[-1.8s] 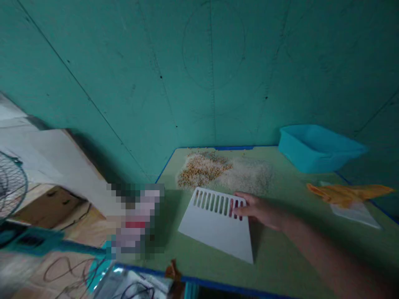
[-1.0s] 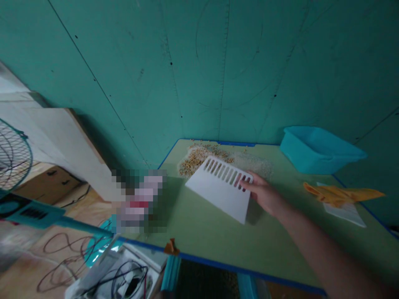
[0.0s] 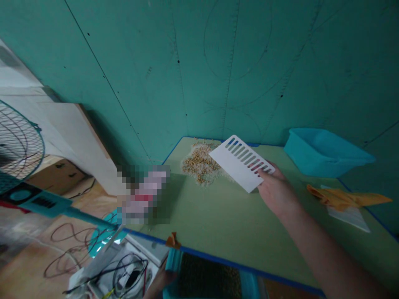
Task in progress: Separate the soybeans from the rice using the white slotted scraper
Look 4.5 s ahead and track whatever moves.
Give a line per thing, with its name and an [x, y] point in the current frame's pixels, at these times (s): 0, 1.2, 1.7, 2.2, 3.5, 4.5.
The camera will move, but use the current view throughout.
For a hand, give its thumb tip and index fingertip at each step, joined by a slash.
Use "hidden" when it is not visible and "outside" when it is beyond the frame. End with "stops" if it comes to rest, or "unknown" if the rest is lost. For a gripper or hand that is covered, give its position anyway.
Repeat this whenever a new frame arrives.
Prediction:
white slotted scraper: [241, 163] [225, 178] [222, 182] [220, 185] [215, 193] [210, 203]
small bunch of soybeans: [202, 179] [202, 180] [199, 185] [198, 189] [195, 201] [195, 214]
left hand: [173, 276]/[180, 251] [173, 270]/[172, 259] [173, 269]/[175, 250] [173, 269]/[179, 250] [171, 275]/[169, 283] [173, 271]/[179, 249]
right hand: [255, 167]/[259, 162] [240, 181]/[234, 180] [239, 185]/[232, 184] [238, 187]/[231, 185] [233, 192]/[228, 190] [227, 198]/[227, 203]

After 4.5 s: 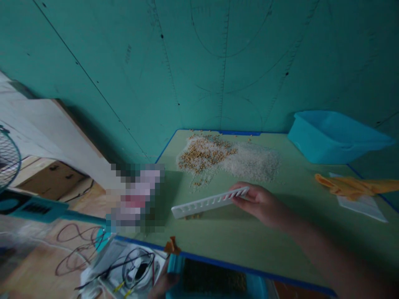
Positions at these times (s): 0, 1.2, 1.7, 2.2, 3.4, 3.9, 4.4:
white slotted scraper: [210, 203] [221, 230] [225, 232] [226, 208] [227, 172] [225, 175] [221, 183]
small bunch of soybeans: [193, 217] [192, 255] hidden hidden hidden hidden hidden
small bunch of soybeans: [199, 184] [199, 184] [199, 184] hidden [198, 185] [197, 190] [195, 201]
left hand: [175, 274]/[180, 248] [176, 273]/[182, 257] unknown
right hand: [229, 198]/[228, 202] [243, 233]/[234, 230] [248, 241]/[239, 232] [237, 188]/[237, 192] [243, 172]/[242, 166] [241, 174]/[238, 168] [237, 178]/[235, 172]

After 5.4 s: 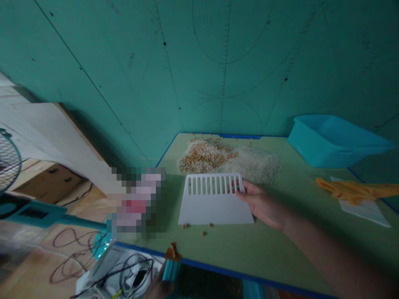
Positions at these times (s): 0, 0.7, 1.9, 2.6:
white slotted scraper: [215, 199] [214, 218] [235, 234] [213, 207]
small bunch of soybeans: [199, 228] [201, 253] hidden hidden
right hand: [232, 194]/[229, 189] [234, 220]/[227, 209] [256, 231]/[250, 228] [230, 210]/[235, 207]

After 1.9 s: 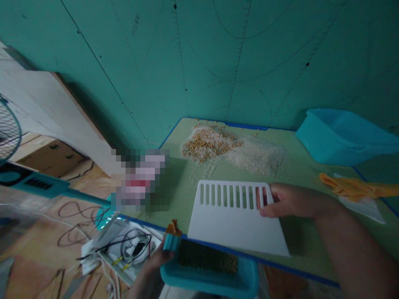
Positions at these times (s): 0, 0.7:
white slotted scraper: [235, 216] [215, 190]
right hand: [258, 214]/[250, 212] [233, 194]/[236, 192]

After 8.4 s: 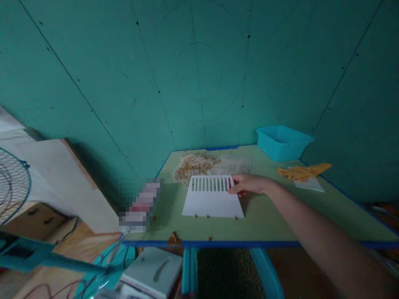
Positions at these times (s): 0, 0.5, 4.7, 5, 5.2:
white slotted scraper: [212, 197] [208, 211] [211, 193] [213, 192] [208, 202]
blue plastic tub of beans: hidden [239, 281] hidden hidden [215, 280]
small bunch of soybeans: [210, 217] [216, 238] hidden hidden hidden
right hand: [229, 195]/[228, 190] [227, 207]/[227, 206] [221, 177]/[224, 180] [223, 177]/[226, 182] [218, 185]/[224, 190]

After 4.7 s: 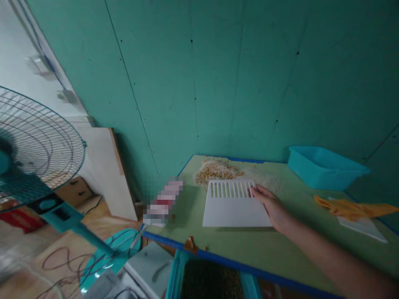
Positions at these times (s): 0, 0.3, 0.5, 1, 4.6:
white slotted scraper: [234, 203] [236, 203] [231, 212] [233, 229] [251, 186]
right hand: [248, 188]/[250, 193] [249, 189]/[251, 195] [244, 197]/[249, 204] [245, 204]/[247, 209] [260, 190]/[267, 186]

